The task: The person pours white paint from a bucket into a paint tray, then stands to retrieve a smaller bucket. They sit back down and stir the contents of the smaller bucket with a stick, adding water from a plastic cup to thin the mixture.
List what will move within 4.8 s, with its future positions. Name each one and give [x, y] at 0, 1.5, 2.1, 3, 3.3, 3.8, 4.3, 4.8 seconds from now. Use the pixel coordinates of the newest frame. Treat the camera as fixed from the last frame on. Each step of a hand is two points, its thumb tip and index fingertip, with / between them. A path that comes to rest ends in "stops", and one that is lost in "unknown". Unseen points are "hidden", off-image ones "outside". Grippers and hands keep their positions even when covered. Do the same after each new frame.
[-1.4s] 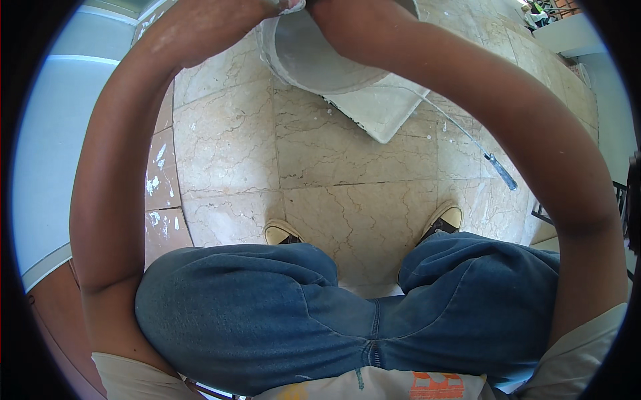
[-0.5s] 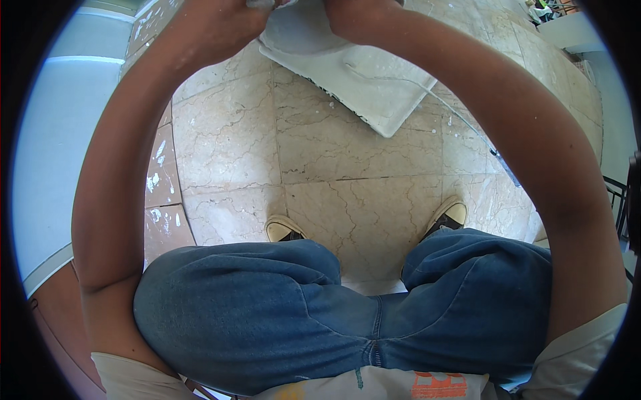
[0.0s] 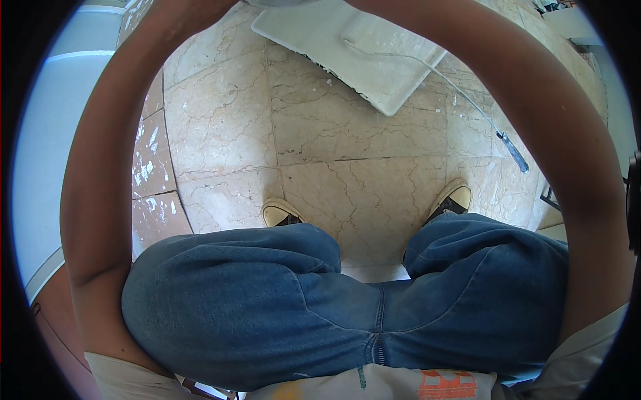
white paint bucket with blue and red label: [285, 2] hidden hidden hidden outside outside outside outside
right hand: outside outside outside outside [380, 12]/outside [366, 27]/outside [390, 14]/outside outside

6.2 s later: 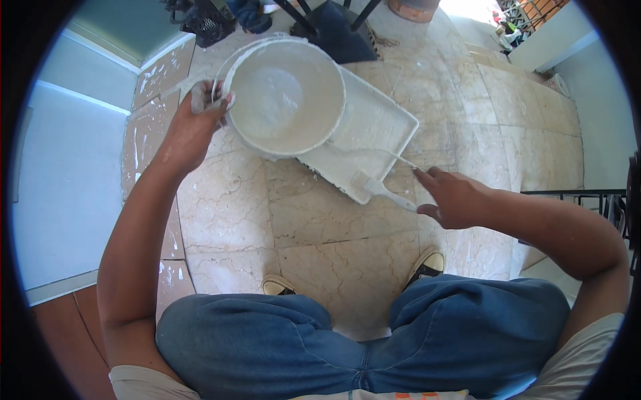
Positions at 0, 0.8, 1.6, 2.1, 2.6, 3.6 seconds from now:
white paint bucket with blue and red label: [284, 97] [216, 190] [222, 202] stops
left hand: [229, 95]/[223, 89] [177, 213]/[180, 200] [166, 316]/[158, 290] unknown
right hand: [424, 211]/[422, 173] [473, 184]/[468, 176] unknown

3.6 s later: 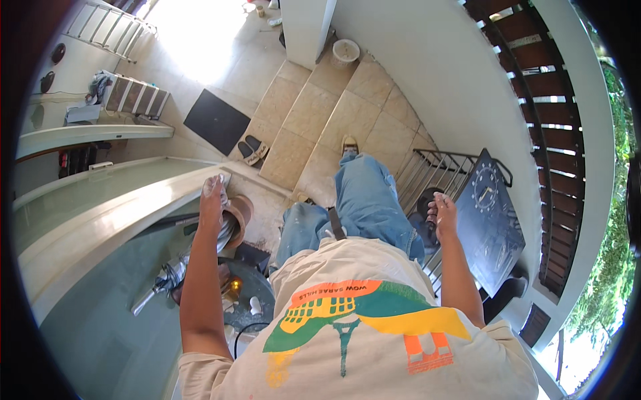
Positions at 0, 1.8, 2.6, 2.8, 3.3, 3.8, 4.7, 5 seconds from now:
white bucket with dark red lettering: [346, 53] [378, 41] [564, 251] [536, 299] [337, 363] [305, 359] [301, 364] [302, 357]
wide paintbrush with wooden handle: hidden [378, 41] [554, 238] [524, 289] [385, 346] [301, 356] [297, 355] [303, 348]
left hand: [219, 175]/[221, 181] [272, 129]/[264, 125] [445, 86]/[448, 79] [458, 115]/[462, 112] [468, 284]/[474, 284] [433, 313]/[438, 310] [367, 376]/[369, 374] [352, 377]/[354, 376]
right hand: [437, 194]/[433, 194] [374, 53]/[381, 50] [557, 237]/[553, 235] [527, 280]/[522, 285] [342, 362]/[336, 365] [292, 365]/[288, 358] [296, 360]/[292, 356] [305, 352]/[302, 346]

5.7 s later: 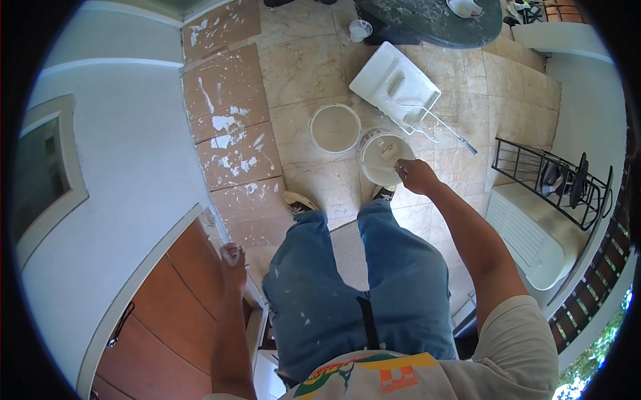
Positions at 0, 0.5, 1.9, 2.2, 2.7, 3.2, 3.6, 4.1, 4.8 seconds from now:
white paint bucket with blue and red label: [335, 129] [335, 129] [335, 129] [330, 125] [344, 134] [342, 143] stops
white bucket with dark red lettering: [386, 158] [382, 163] [381, 172] stops
wide paintbrush with wooden handle: [388, 153] [381, 152] [359, 121] [353, 127] [343, 117] [335, 140] [335, 133] [342, 143] [335, 141]
left hand: [242, 247]/[236, 245] [299, 113]/[292, 105] [320, 114]/[316, 106] [314, 114]/[304, 111] [334, 124]/[327, 118] [327, 132]/[319, 128] [331, 132]/[325, 129] stops
right hand: [399, 170]/[398, 168] [386, 171]/[389, 165] [381, 131]/[384, 129] [370, 135]/[376, 133] [352, 132]/[351, 125] [349, 154]/[348, 153] [349, 145]/[351, 143] [352, 152]/[354, 150] [341, 145]/[348, 144]

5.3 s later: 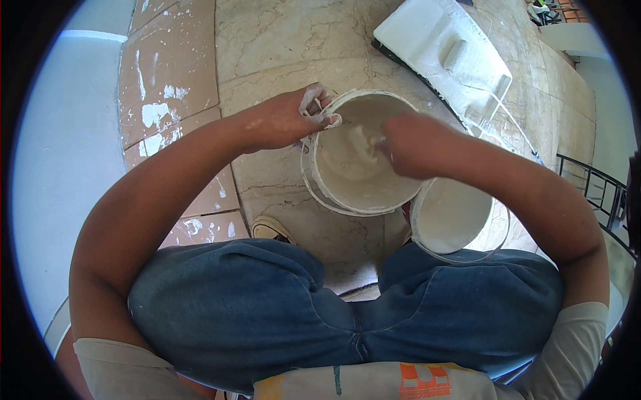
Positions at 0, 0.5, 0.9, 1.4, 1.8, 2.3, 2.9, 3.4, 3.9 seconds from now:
wide paintbrush with wooden handle: [368, 145] [341, 146] [355, 151] [344, 142] [347, 132] [351, 163] [344, 129] [352, 127] [343, 164]
left hand: [341, 120]/[325, 114] [338, 123]/[323, 114] [339, 120]/[323, 116] [337, 123]/[323, 121] [335, 123]/[320, 123] [334, 123]/[315, 124] [331, 125]/[314, 122] stops
right hand: [395, 154]/[392, 151] [371, 180]/[368, 177] [369, 166]/[377, 167] [354, 162]/[365, 161] [379, 157]/[378, 158] [389, 178]/[387, 176] [374, 163]/[370, 149] [377, 168]/[367, 140] [381, 185]/[377, 185]

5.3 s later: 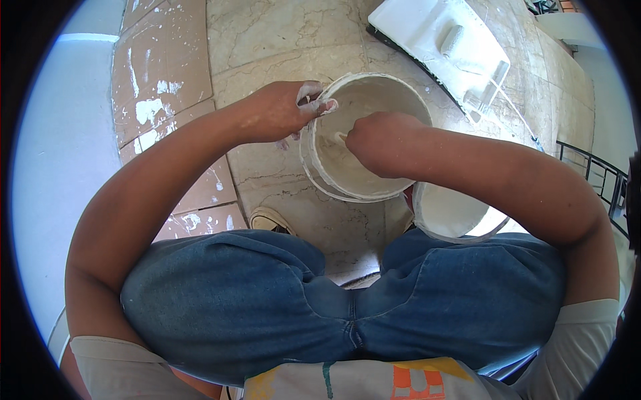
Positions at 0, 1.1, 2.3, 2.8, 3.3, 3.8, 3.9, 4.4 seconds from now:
white paint bucket with blue and red label: [369, 137] [348, 135] [365, 141] stops
wide paintbrush with wooden handle: [340, 137] hidden hidden [353, 143] [350, 145] stops
left hand: [335, 105]/[322, 106] [308, 105]/[290, 93] [332, 109]/[319, 110] [333, 103]/[318, 110] [330, 106]/[315, 103] [335, 106]/[319, 107] [336, 105]/[321, 108] [334, 103]/[321, 114]
right hand: [374, 153]/[370, 155] [355, 163]/[348, 159] [381, 166]/[378, 165] [380, 160]/[380, 157] [378, 156]/[381, 155] [377, 165]/[374, 165] [376, 167]/[376, 167] [369, 164]/[374, 164]

